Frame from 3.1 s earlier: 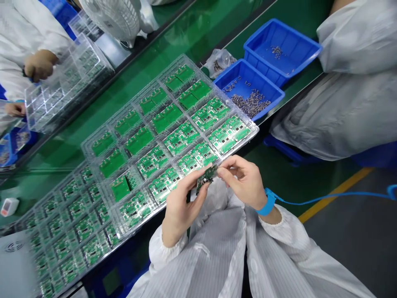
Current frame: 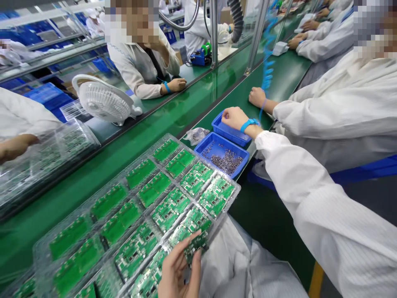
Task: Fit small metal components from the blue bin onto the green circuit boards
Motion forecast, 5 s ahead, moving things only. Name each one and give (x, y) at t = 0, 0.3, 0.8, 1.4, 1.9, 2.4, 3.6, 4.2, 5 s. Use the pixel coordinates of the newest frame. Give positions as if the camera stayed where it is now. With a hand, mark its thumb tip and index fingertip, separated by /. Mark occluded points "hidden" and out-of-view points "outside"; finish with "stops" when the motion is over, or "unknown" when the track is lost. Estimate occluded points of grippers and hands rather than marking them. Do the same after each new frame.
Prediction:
green circuit board: (197, 242) (190, 239) (182, 253) (183, 251) (187, 249) (185, 249) (234, 269) (178, 264) (97, 295)
left hand: (195, 249)/(186, 240) (190, 252)/(195, 246) (190, 248)/(190, 243) (187, 255)/(186, 244) (194, 263)/(181, 244) (192, 259)/(180, 243) (236, 287)/(231, 264) (170, 286)/(163, 276) outside/(75, 286)
right hand: (224, 118)/(224, 119) (208, 160)/(207, 161) (195, 247)/(195, 247) (200, 239)/(207, 251) (200, 236)/(208, 244) (198, 235)/(204, 244) (238, 272)/(233, 261) (227, 267)/(218, 252) (220, 243)/(214, 250)

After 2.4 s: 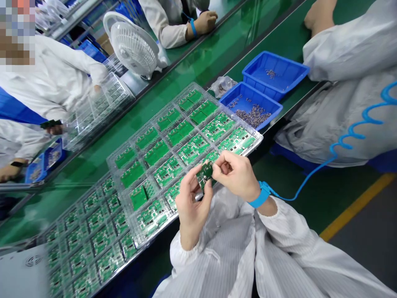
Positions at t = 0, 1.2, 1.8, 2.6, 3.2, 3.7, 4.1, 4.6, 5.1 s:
green circuit board: (204, 175) (244, 193) (198, 183) (145, 192) stops
green circuit board: (138, 197) (138, 197) (138, 197) hidden hidden (135, 199) (129, 199) (125, 204) (183, 184)
left hand: (210, 179)/(201, 165) (243, 201)/(243, 182) (192, 192)/(187, 184) (139, 194)/(133, 184) (137, 199)/(131, 189) (143, 195)/(132, 194) (123, 197)/(115, 202) (112, 198)/(113, 192) (172, 171)/(189, 161)
right hand: (216, 166)/(221, 172) (248, 189)/(245, 184) (238, 189)/(232, 177) (234, 176)/(229, 177) (212, 164)/(213, 167) (211, 163)/(216, 167) (208, 165)/(213, 170) (208, 166)/(208, 171) (213, 166)/(208, 167)

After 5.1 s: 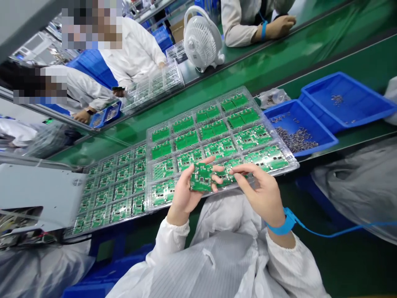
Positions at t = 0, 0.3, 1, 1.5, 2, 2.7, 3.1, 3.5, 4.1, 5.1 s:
green circuit board: (202, 177) (214, 181) (216, 185) (215, 185) (215, 181) (220, 180) (224, 179) (223, 179) (225, 181) (236, 182)
left hand: (197, 162)/(213, 159) (222, 176)/(224, 171) (230, 182)/(230, 183) (227, 182)/(227, 185) (217, 176)/(219, 168) (219, 182)/(224, 170) (221, 183)/(229, 169) (221, 183)/(226, 168) (220, 184)/(233, 171) (226, 184)/(234, 172)
right hand: (235, 173)/(230, 172) (236, 175)/(231, 173) (229, 182)/(231, 182) (226, 185)/(229, 186) (228, 177)/(230, 184) (231, 173)/(233, 182) (232, 171)/(233, 180) (232, 171)/(233, 180) (231, 172)/(233, 182) (245, 179)/(239, 176)

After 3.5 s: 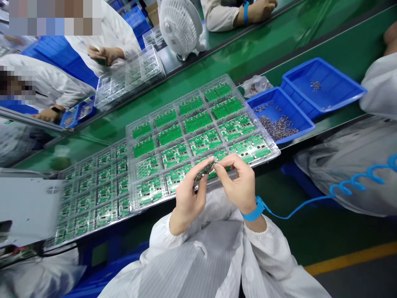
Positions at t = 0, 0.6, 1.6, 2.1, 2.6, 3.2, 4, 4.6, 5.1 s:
green circuit board: (204, 172) (207, 174) (210, 175) (213, 169) (197, 169) (196, 170) (184, 159) (197, 168) (202, 173)
left hand: (206, 176)/(208, 160) (205, 177)/(216, 163) (211, 177)/(217, 164) (215, 170)/(216, 159) (202, 171)/(198, 159) (198, 172)/(200, 164) (203, 169)/(202, 159) (210, 175)/(211, 176) (206, 177)/(201, 160)
right hand: (216, 163)/(217, 172) (216, 164)/(218, 174) (227, 171)/(222, 168) (229, 164)/(225, 159) (321, 83)/(325, 80) (328, 78)/(326, 92) (221, 147)/(229, 152) (209, 178)/(214, 179) (213, 171)/(219, 177)

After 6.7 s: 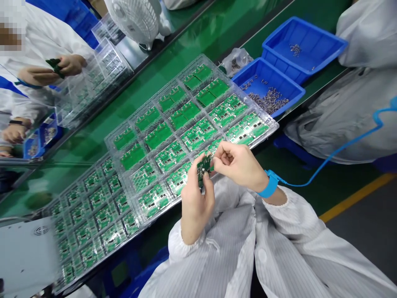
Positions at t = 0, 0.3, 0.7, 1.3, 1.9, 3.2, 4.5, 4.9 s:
green circuit board: (205, 168) (199, 169) (153, 179) (131, 187) (140, 180) stops
green circuit board: (218, 88) (218, 88) (218, 88) (218, 88) (218, 88) (193, 146) (208, 173) (210, 174)
left hand: (207, 173)/(205, 153) (203, 173)/(199, 153) (153, 181)/(149, 170) (131, 183)/(125, 177) (153, 180)/(152, 174) (191, 168)/(188, 162) (213, 171)/(213, 164) (213, 171)/(218, 163)
right hand: (213, 161)/(220, 164) (210, 162)/(216, 166) (197, 168)/(198, 173) (204, 165)/(205, 170) (220, 120)/(215, 120) (199, 141)/(200, 128) (267, 85)/(261, 81) (267, 88)/(261, 85)

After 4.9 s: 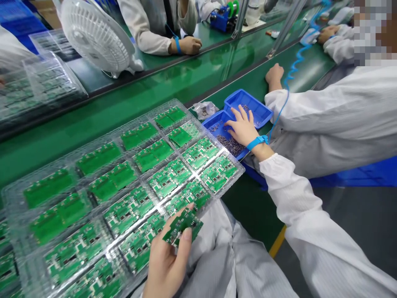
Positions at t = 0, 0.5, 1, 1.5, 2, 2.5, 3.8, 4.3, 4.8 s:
green circuit board: (183, 228) (177, 220) (143, 207) (186, 230) (173, 234) (181, 234) (183, 231) (183, 242) (185, 243)
small metal component: hidden hidden hidden (202, 220) (196, 220) (193, 219) (194, 223) (197, 220) (199, 220)
left hand: (188, 226)/(192, 211) (181, 220)/(179, 220) (151, 206)/(134, 196) (204, 222)/(198, 214) (189, 222)/(194, 219) (187, 223)/(190, 219) (191, 224)/(194, 222) (190, 225)/(196, 224) (193, 226)/(199, 225)
right hand: (229, 131)/(225, 128) (227, 131)/(226, 130) (221, 161)/(223, 161) (201, 221)/(199, 216) (194, 221)/(192, 218) (192, 225)/(188, 214) (195, 225)/(196, 228) (197, 223)/(193, 224) (199, 223)/(195, 230)

